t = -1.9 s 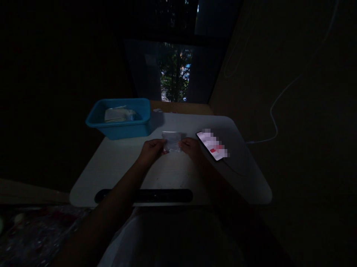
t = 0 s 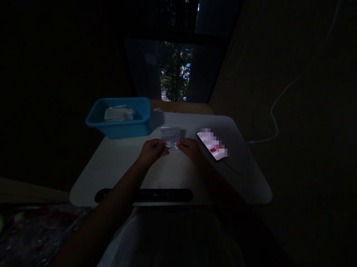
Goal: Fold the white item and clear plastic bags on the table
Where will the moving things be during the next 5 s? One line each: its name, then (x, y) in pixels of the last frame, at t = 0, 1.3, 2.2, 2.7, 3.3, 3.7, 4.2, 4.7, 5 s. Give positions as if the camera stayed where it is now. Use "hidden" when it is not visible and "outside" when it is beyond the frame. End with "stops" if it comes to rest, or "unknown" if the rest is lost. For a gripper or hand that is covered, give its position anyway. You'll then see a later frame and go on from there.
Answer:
small clear plastic bag: (171, 139) (172, 140) (171, 143) (172, 144) (172, 143) (172, 143) (172, 144) stops

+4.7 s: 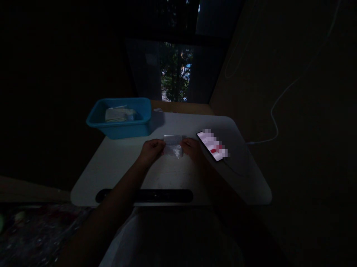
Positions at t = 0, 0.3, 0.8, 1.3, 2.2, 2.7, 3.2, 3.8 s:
small clear plastic bag: (173, 145) (172, 147) (172, 147) (173, 149) (173, 149) (173, 151) (173, 152) (172, 154)

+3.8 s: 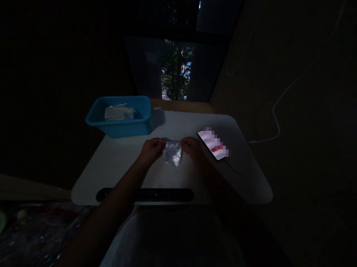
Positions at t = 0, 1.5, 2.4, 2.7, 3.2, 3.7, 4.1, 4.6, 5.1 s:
small clear plastic bag: (173, 153) (172, 152) (174, 151) (174, 151) (172, 149) (173, 149) (172, 148) (174, 147) (174, 145)

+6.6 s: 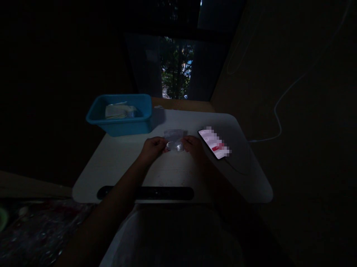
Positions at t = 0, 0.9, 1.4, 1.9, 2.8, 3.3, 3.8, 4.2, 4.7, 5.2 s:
small clear plastic bag: (175, 141) (174, 139) (171, 137) (173, 149) (171, 147) (172, 146) (172, 145) (174, 142) stops

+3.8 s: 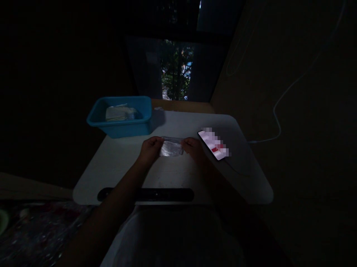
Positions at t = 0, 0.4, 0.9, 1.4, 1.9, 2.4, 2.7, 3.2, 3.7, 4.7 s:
small clear plastic bag: (172, 146) (174, 143) (173, 142) (173, 141) (175, 139) (175, 139) (175, 139) (176, 140) (176, 144) (176, 141)

